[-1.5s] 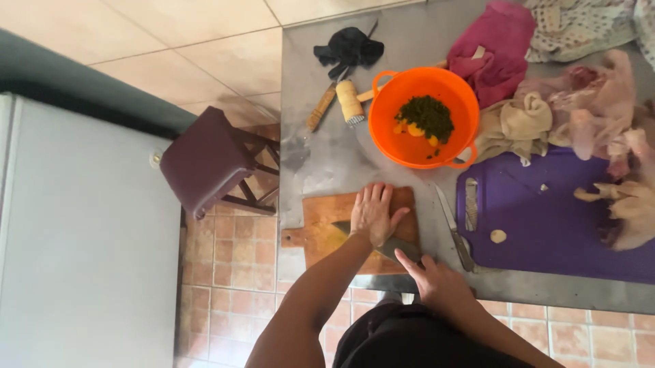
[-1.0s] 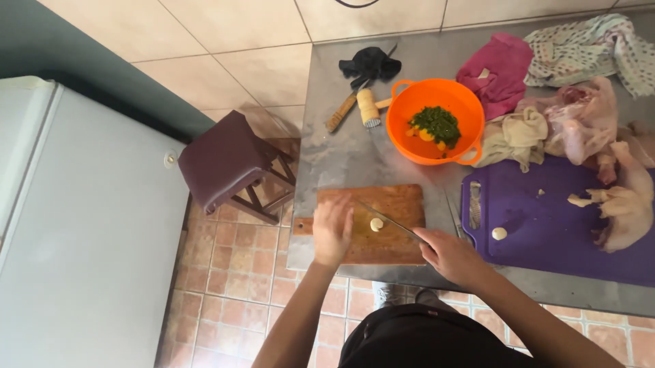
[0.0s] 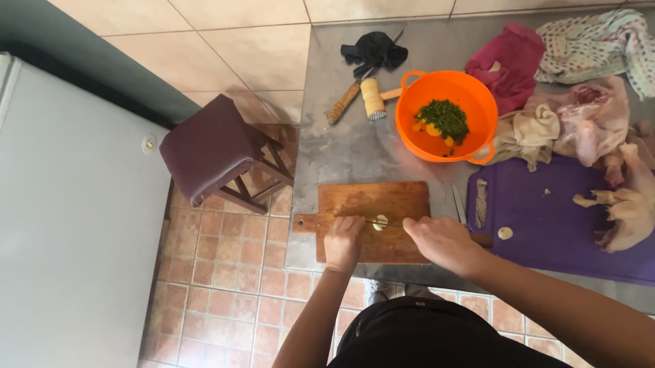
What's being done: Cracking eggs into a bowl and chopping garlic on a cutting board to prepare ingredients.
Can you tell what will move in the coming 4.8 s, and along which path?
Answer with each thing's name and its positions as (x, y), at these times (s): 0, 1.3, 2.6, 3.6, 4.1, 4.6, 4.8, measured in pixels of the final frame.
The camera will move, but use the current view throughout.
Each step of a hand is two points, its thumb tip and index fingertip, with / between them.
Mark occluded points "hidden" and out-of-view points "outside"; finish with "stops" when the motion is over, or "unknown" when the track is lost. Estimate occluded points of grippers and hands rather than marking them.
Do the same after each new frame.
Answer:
large wooden-handled kitchen knife: (405, 226) (406, 225) (419, 232) (419, 261) (413, 251) stops
left hand: (356, 222)/(363, 223) (357, 220)/(361, 225) (417, 255)/(402, 217) (379, 225)/(374, 219) (373, 224)/(373, 223) (374, 221)/(373, 221) (374, 224)/(375, 226)
right hand: (421, 227)/(407, 225) (420, 229)/(414, 226) (438, 240)/(411, 225) (432, 285)/(436, 287) (425, 268)/(424, 271) stops

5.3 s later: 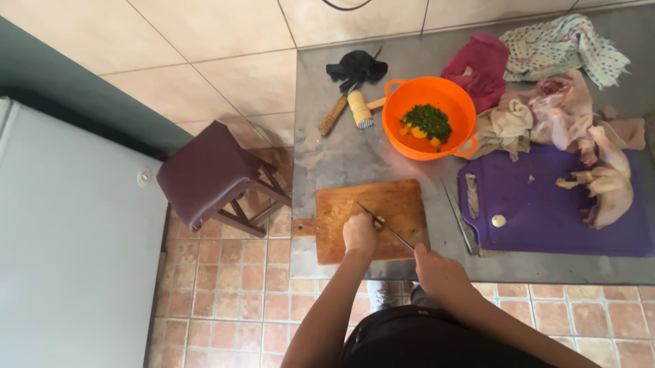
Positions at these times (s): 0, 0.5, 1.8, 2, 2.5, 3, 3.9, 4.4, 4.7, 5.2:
large wooden-handled kitchen knife: (410, 246) (410, 245) (404, 244) (405, 244) (404, 245) (403, 247) (400, 248) (399, 252) (403, 225) (397, 203)
left hand: (376, 223)/(373, 229) (365, 228)/(372, 229) (366, 231)/(370, 234) (363, 230)/(370, 233) (363, 232)/(369, 232) (363, 233)/(368, 234) (361, 235)/(366, 236) (363, 236)/(364, 237) (352, 228)/(354, 219) (356, 220)/(356, 225)
right hand: (421, 261)/(423, 262) (420, 260)/(422, 260) (419, 261)/(418, 262) (416, 260)/(418, 261) (414, 262)/(417, 262) (414, 263)/(415, 264) (412, 263)/(414, 263) (410, 261)/(413, 262) (423, 229)/(416, 228) (417, 198)/(407, 202)

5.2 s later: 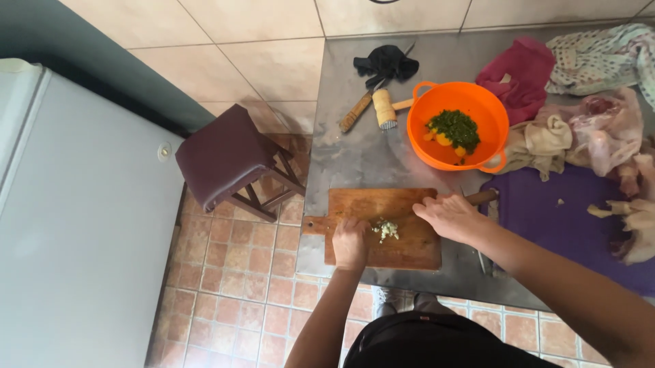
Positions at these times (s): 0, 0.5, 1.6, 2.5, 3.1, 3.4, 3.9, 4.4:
large wooden-handled kitchen knife: (411, 213) (412, 227) (412, 213) (411, 248) (416, 241) (414, 232) (414, 216) (414, 228)
right hand: (433, 210)/(422, 213) (431, 229)/(419, 228) (432, 209)/(420, 210) (425, 254)/(425, 255) (433, 240)/(425, 241) (432, 233)/(421, 231) (431, 214)/(417, 215) (432, 226)/(424, 229)

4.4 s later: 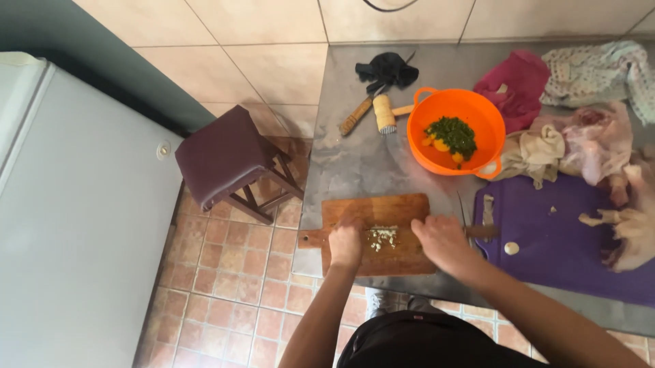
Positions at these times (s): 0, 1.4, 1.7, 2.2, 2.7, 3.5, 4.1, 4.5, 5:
large wooden-handled kitchen knife: (410, 228) (426, 256) (461, 275) (435, 279) (431, 294) (546, 284) (511, 276) (453, 283) (428, 305)
wooden cutting board: (378, 235) (378, 235) (378, 235) (378, 235) (378, 235) (378, 235) (378, 235) (378, 235) (383, 252)
left hand: (357, 224)/(361, 228) (374, 265)/(399, 230) (361, 266)/(381, 228) (376, 275)/(416, 246) (372, 260)/(379, 228) (493, 255)/(495, 243) (389, 243)/(391, 234) (317, 257)/(309, 231) (320, 286)/(313, 274)
right hand: (429, 226)/(421, 229) (445, 268)/(442, 262) (480, 295)/(476, 285) (446, 279)/(445, 294) (448, 298)/(452, 314) (553, 300)/(543, 311) (527, 290)/(522, 301) (461, 299)/(458, 284) (445, 337)/(434, 303)

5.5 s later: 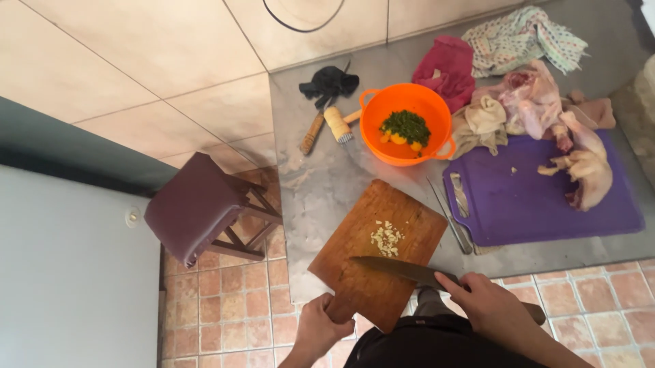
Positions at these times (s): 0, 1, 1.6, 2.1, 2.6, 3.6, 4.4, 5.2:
large wooden-handled kitchen knife: (435, 279) (460, 130) (496, 166) (530, 227) (471, 262) (430, 246) (426, 243) (422, 246)
wooden cutting board: (379, 254) (365, 190) (371, 247) (391, 235) stops
peeled garlic clove: (387, 238) hidden (413, 116) stops
left hand: (350, 323)/(339, 316) (351, 265)/(339, 260) (344, 295)/(323, 294) (339, 271)/(326, 257) (351, 241)/(367, 229) (416, 200)/(403, 181) (419, 192)/(402, 179) (433, 209)/(409, 177)
right hand: (466, 307)/(440, 276) (475, 129)/(479, 139) (567, 105)/(507, 160) (538, 218)/(544, 246) (481, 265)/(482, 279) (437, 289)/(428, 249) (444, 288)/(424, 253) (443, 289)/(423, 256)

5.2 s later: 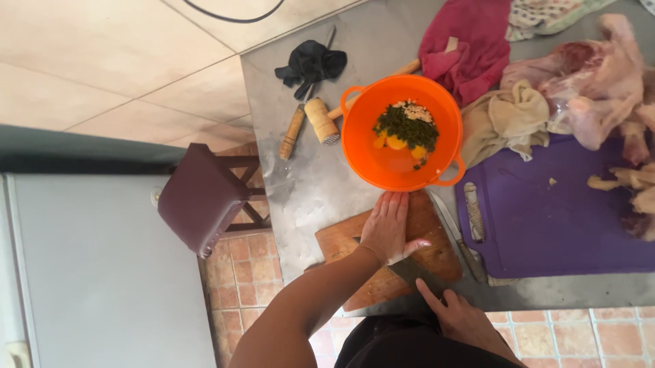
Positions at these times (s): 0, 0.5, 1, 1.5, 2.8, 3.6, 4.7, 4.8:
large wooden-handled kitchen knife: (418, 276) (429, 295) (447, 309) (433, 300) (419, 293) (412, 300) (407, 300) (405, 295)
peeled garlic clove: hidden (381, 263) (381, 258) (384, 248) stops
left hand: (430, 240)/(405, 192) (356, 240)/(356, 213) (370, 259)/(385, 250) (380, 251)/(384, 250) (375, 253)/(378, 256) stops
right hand: (442, 318)/(421, 281) (433, 320)/(421, 287) (453, 328)/(449, 299) (449, 326)/(449, 323) (438, 324)/(435, 318) (432, 326)/(428, 319) (427, 329)/(423, 326) (429, 322)/(423, 319)

